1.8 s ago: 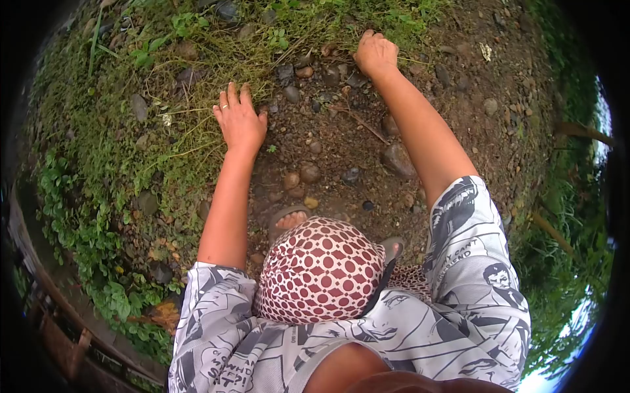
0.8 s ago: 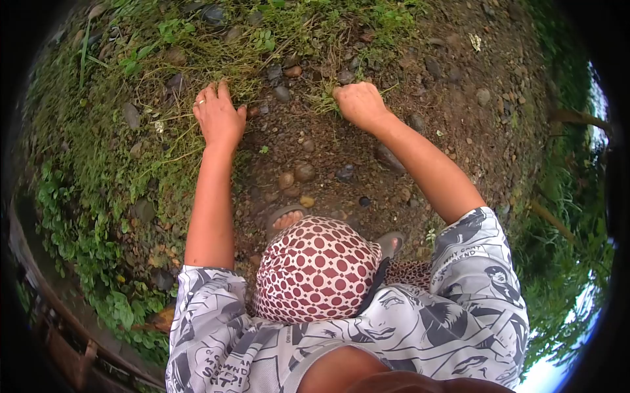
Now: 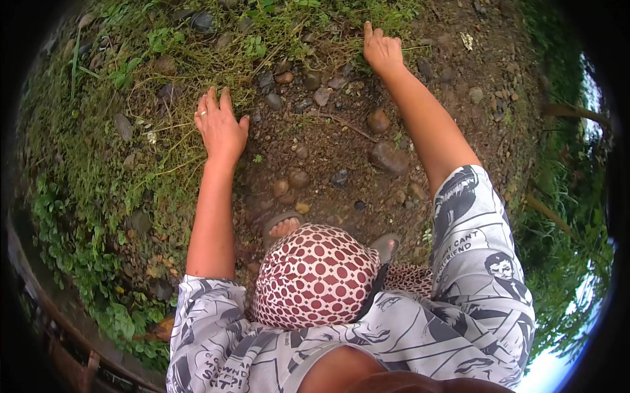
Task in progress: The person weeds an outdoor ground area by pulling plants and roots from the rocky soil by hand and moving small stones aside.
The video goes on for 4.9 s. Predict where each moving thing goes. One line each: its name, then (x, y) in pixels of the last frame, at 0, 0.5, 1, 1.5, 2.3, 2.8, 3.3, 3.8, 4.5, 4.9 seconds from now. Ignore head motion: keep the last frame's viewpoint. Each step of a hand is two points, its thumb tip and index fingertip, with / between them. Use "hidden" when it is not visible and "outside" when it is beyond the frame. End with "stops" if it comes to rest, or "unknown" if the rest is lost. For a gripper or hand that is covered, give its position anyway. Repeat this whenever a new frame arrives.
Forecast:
bunch of leafy green weeds: (360, 61) (364, 48) (375, 53) (370, 58) (447, 117) (374, 122) (339, 80) (302, 72) (466, 249) (466, 249)
left hand: (242, 118)/(223, 89) (239, 118)/(220, 89) (240, 121)/(220, 93) (241, 115)/(224, 92) (244, 114)/(225, 92) (242, 115)/(230, 93) (231, 110)/(226, 99) (227, 72)/(211, 67) (315, 66)/(304, 54) (331, 63)/(316, 59)
right hand: (371, 41)/(368, 25) (378, 38)/(377, 37) (384, 44)/(384, 49) (386, 51)/(385, 54) (455, 137)/(457, 130) (384, 106)/(372, 99) (357, 69)/(351, 67) (326, 56)/(310, 47) unknown

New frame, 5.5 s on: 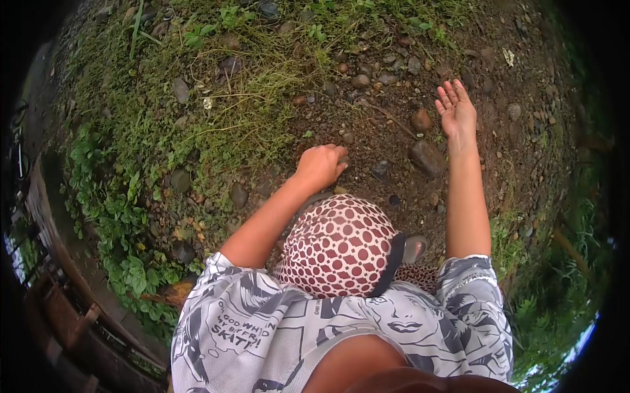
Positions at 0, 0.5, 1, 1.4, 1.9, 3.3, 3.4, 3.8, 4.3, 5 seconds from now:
bunch of wiry weeds with a long sprig: hidden hidden hidden hidden hidden (278, 83) (278, 83) (272, 64) (277, 81) (275, 88)
left hand: (342, 167)/(342, 151) (328, 79)/(323, 48) (275, 84)/(270, 83) (325, 135)/(325, 117) (368, 161)/(378, 146) (308, 92)/(299, 65) (301, 86)/(290, 61) (287, 79)/(274, 66) (286, 87)/(269, 75) (282, 80)/(275, 74)
right hand: (458, 85)/(454, 80) (412, 106)/(413, 96) (365, 111)/(357, 107) (324, 99)/(308, 101) (482, 205)/(485, 208) (485, 226)/(489, 201) (485, 226)/(490, 202) (489, 224)/(494, 202) (493, 229)/(500, 208) (493, 231)/(494, 214)

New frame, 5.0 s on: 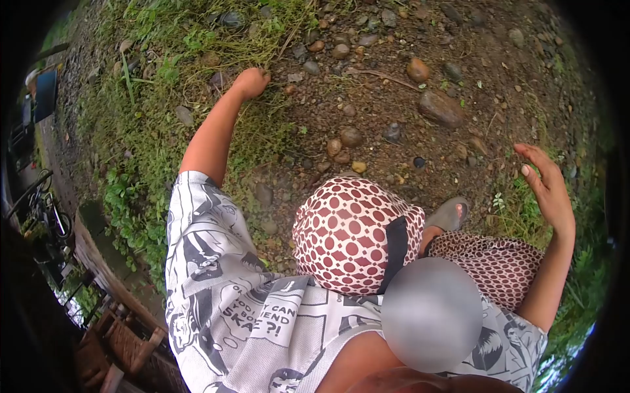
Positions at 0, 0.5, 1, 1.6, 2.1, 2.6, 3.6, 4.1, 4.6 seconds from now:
bunch of wiry weeds with a long sprig: (264, 86) (261, 94) (244, 143) (289, 86) (281, 91) (266, 96) (285, 114) (281, 113) (274, 133)
left hand: (268, 77)/(261, 74) (264, 82)/(258, 82) (234, 166)/(228, 162) (281, 89)/(269, 83) (275, 95)/(271, 93) (268, 102)/(260, 102) (275, 117)/(267, 108) (281, 118)/(275, 119) (276, 147)/(268, 144)
right hand: (524, 170)/(520, 149) (527, 166)/(522, 151) (509, 154)/(503, 128) (509, 166)/(507, 140) (510, 161)/(510, 135) (508, 158)/(503, 139) (502, 156)/(501, 134) (503, 154)/(502, 134) (501, 146)/(496, 128)

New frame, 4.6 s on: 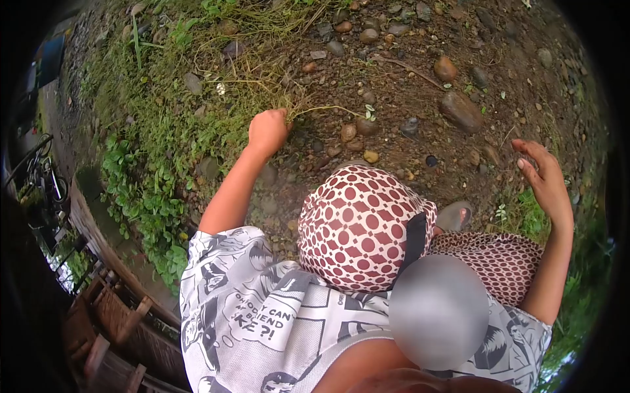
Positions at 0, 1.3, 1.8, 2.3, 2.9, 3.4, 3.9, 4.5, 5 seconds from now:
bunch of wiry weeds with a long sprig: (288, 110) (292, 93) (284, 98) (284, 100) (251, 185) (289, 117) (278, 104) (278, 110) (256, 113)
left hand: (289, 125)/(281, 121) (280, 94)/(278, 89) (274, 97)/(274, 95) (274, 101)/(276, 99) (253, 211)/(252, 209) (276, 123)/(276, 121) (265, 108)/(263, 98) (265, 111)/(265, 110) (251, 128)/(242, 124)
right hand: (521, 162)/(518, 143) (520, 158)/(521, 137) (521, 162)/(521, 140) (521, 161)/(519, 143) (511, 160)/(508, 140) (513, 166)/(512, 142) (510, 167)/(510, 145) (414, 143)/(410, 130) (326, 133)/(315, 129)

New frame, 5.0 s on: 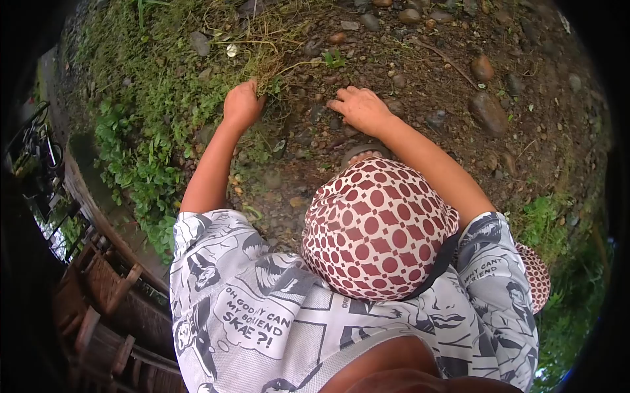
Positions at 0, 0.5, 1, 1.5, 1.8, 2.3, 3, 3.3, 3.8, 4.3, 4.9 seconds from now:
bunch of wiry weeds with a long sprig: (269, 81) (260, 167) (265, 136) (291, 89) (288, 60) (288, 58) (295, 58) stops
left hand: (262, 97)/(252, 91) (249, 190)/(251, 187) (271, 159)/(262, 144) (293, 105)/(282, 94) (291, 76)/(277, 70) (299, 74)/(282, 62) (297, 72)/(286, 61) (298, 71)/(287, 62) stops
right hand: (347, 113)/(335, 106) (353, 68)/(357, 66) (324, 87)/(324, 85) (373, 31)/(380, 32) outside outside outside (386, 2)/outside unknown

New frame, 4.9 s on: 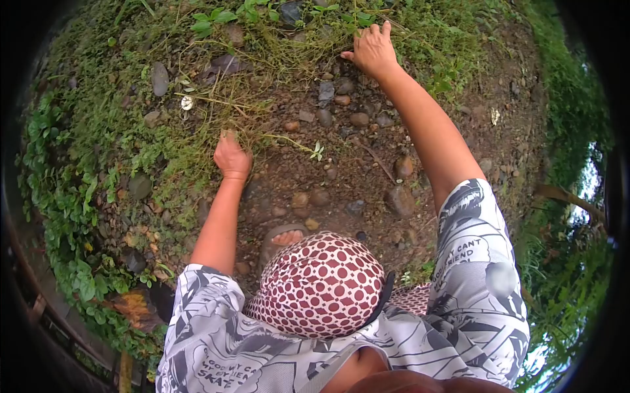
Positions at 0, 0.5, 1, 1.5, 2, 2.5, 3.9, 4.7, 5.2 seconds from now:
tangled clump of thin weeds: (364, 45) (355, 48) (353, 60) (359, 78) (369, 183) (310, 102) (311, 91) (338, 189) (269, 131)
right hand: (345, 53)/(364, 38) (356, 51)/(362, 53) (351, 70)/(363, 69) (355, 84)/(363, 85) (392, 202)/(397, 201) (317, 88)/(315, 80) (315, 73)/(315, 68) (369, 169)/(368, 167) (275, 95)/(264, 90)

